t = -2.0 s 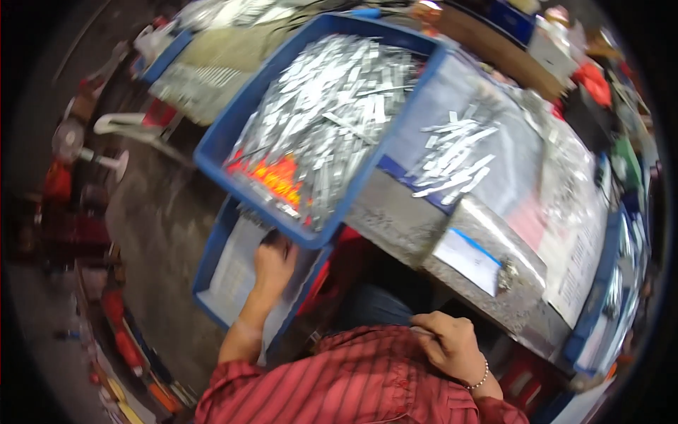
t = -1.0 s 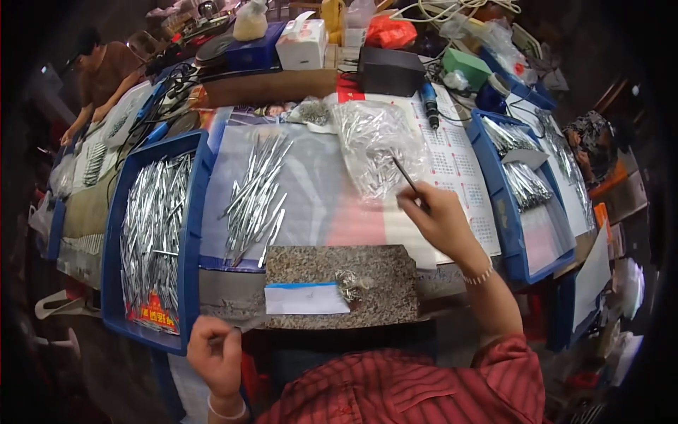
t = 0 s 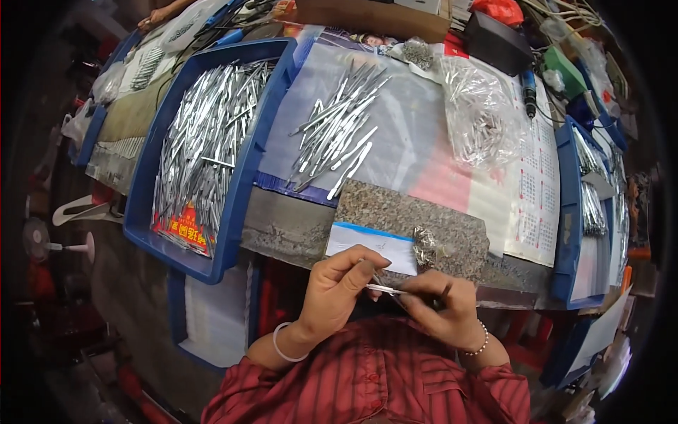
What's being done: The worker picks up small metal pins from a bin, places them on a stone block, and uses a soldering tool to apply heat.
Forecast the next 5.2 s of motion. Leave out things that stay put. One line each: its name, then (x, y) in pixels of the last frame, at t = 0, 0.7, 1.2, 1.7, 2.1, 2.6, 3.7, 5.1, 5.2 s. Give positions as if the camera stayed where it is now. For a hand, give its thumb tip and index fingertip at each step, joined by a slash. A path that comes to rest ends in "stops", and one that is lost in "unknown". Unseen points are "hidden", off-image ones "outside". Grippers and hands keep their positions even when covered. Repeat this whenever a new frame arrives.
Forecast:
dark-handled screwdriver tool: (441, 297) (399, 330) (386, 362) (426, 280) (411, 293) (471, 292) (435, 268) (439, 278) (429, 266)
slim silver metal pin: (383, 288) (371, 287) (363, 306) (332, 255) (332, 253) (351, 262) (360, 249) (343, 246) (344, 247)
left hand: (368, 263)/(385, 261) (354, 266)/(373, 266) (348, 296)/(360, 295) (307, 257)/(310, 258) (309, 255)/(312, 258) (336, 267)/(336, 249) (329, 255)/(329, 250) (305, 252)/(304, 248) (308, 253)/(308, 247)
right hand: (407, 299)/(408, 291) (382, 313)/(378, 290) (392, 322)/(382, 311) (391, 282)/(386, 249) (351, 288)/(357, 248) (495, 304)/(447, 266) (423, 265)/(406, 239) (449, 284)/(414, 237) (400, 256)/(394, 238)

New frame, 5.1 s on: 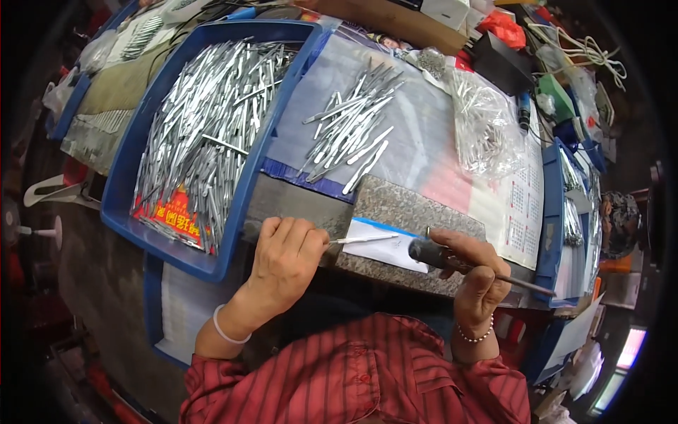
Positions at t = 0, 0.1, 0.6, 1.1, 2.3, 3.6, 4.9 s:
dark-handled screwdriver tool: (472, 269) (459, 259) (451, 245) (457, 291) (366, 329) (453, 271) (520, 247)
slim silver metal pin: (360, 240) (360, 241) (363, 242) (296, 298) hidden hidden hidden
slim silver metal pin: hidden hidden hidden hidden hidden (404, 308) (387, 300)
left hand: (318, 245)/(321, 241) (320, 246)/(324, 240) (320, 250)/(323, 241) (265, 306)/(258, 305) (334, 239)/(336, 232) (393, 313)/(402, 303) (377, 283)/(387, 271)
right hand: (489, 273)/(444, 232) (437, 250)/(420, 233) (418, 238)/(412, 237) (435, 294)/(419, 300) (367, 342)/(362, 330) (418, 309)/(415, 304) (477, 260)/(478, 254)

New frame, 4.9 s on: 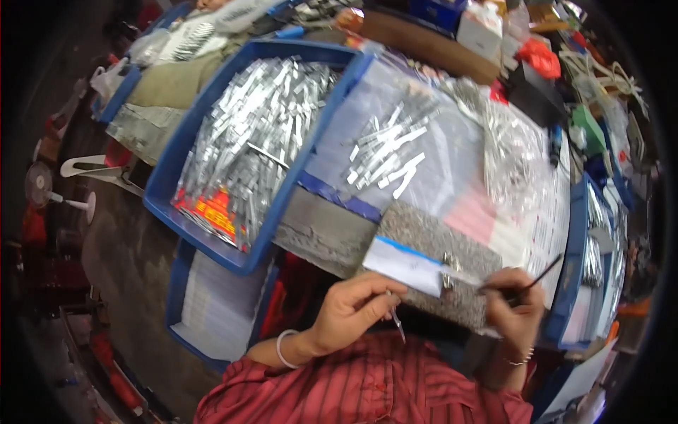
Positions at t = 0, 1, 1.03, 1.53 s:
dark-handled screwdriver tool: (531, 284) (431, 345) (433, 350) (448, 328)
right hand: (488, 293)/(490, 287) (411, 331)/(408, 318) (409, 332)/(405, 318) (414, 324)/(414, 309)

